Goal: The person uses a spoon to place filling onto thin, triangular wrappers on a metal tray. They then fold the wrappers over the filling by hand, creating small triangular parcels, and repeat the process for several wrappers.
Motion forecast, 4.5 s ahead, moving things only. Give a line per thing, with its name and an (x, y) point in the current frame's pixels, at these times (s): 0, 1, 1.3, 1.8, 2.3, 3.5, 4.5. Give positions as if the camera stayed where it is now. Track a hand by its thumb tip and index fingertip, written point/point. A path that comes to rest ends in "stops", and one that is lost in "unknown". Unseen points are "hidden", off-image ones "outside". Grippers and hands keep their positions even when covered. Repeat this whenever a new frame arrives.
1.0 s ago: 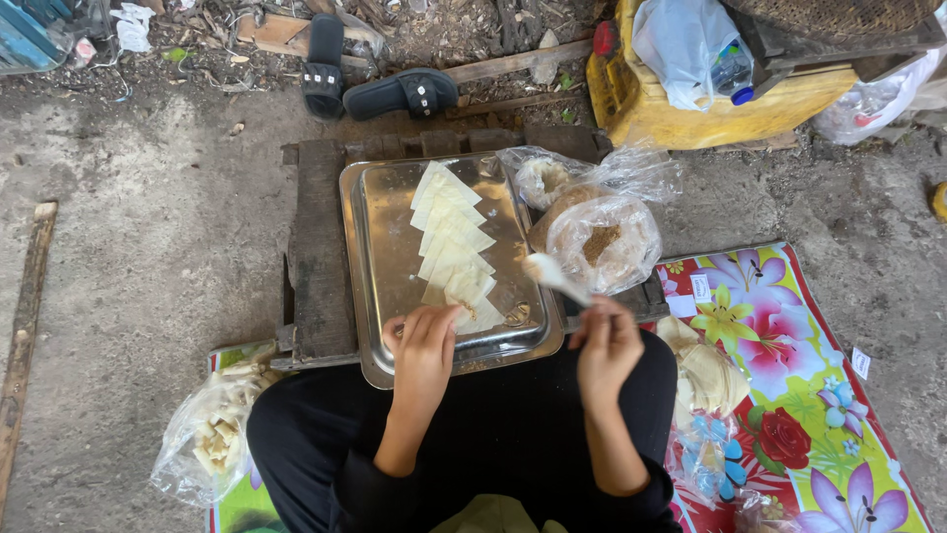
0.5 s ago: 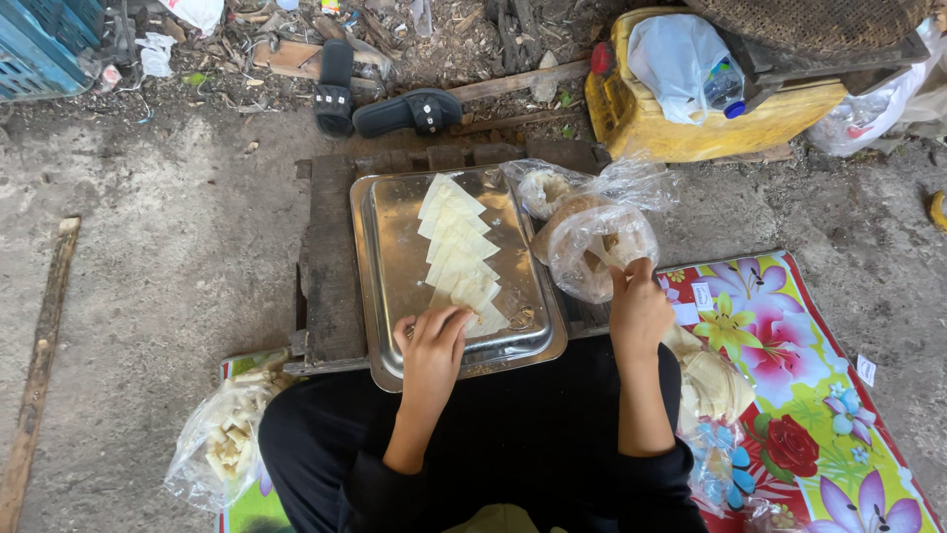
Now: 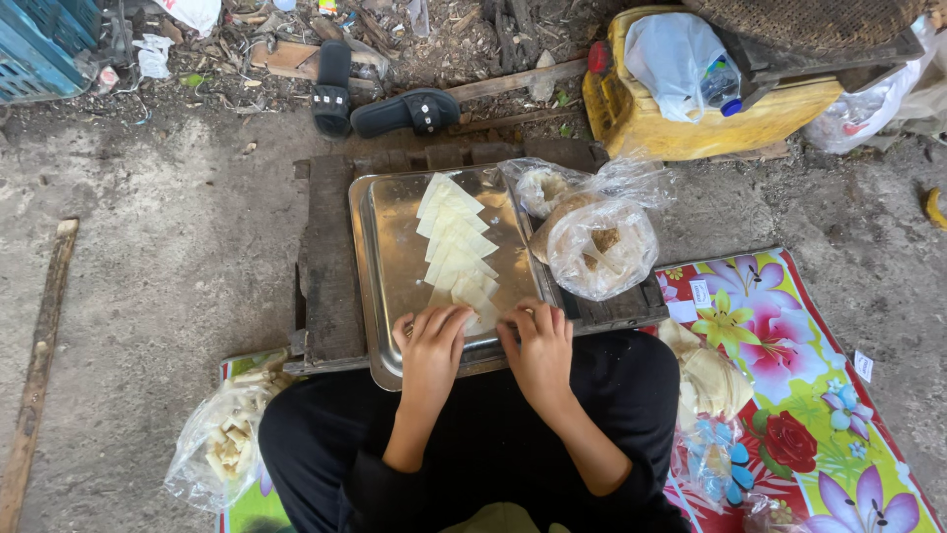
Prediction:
thin triangular pastry wrapper: (476, 315) (469, 308) (468, 308) (469, 302) (468, 297) (465, 288) (461, 278)
left hand: (462, 326)/(466, 309) (460, 328)/(464, 315) (461, 308)/(457, 306) (463, 305)/(463, 299) (465, 301)/(462, 296) (463, 301)/(461, 293) (462, 302)/(462, 278)
right hand: (501, 327)/(508, 316) (475, 343)/(464, 310) (475, 323)/(469, 300) (477, 304)/(475, 295) (473, 297)/(478, 290) (474, 298)/(473, 286) (474, 289)/(473, 277)

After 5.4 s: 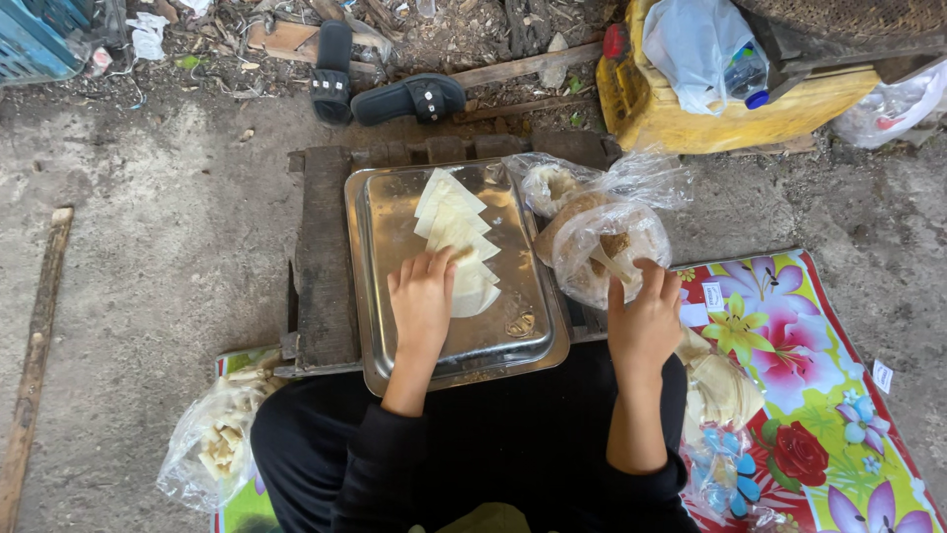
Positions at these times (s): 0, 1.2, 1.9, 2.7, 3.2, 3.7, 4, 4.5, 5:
white plastic spoon: (614, 266) (638, 266) (475, 296) (609, 271) (613, 254) stops
left hand: (452, 267)/(448, 250) (211, 448)/(186, 451) (437, 320)/(425, 301) (442, 313)/(424, 289) (432, 310)/(426, 290) (448, 301)/(442, 274) (453, 302)/(457, 288) (444, 311)/(452, 297) (450, 299)/(448, 292)
right hand: (614, 281)/(639, 264) (691, 281)/(679, 278) (526, 322)/(508, 311) (622, 281)/(632, 278) (615, 282)/(649, 258) (485, 299)/(494, 288) (477, 304)/(478, 278) (479, 324)/(466, 298) (477, 332)/(466, 298)

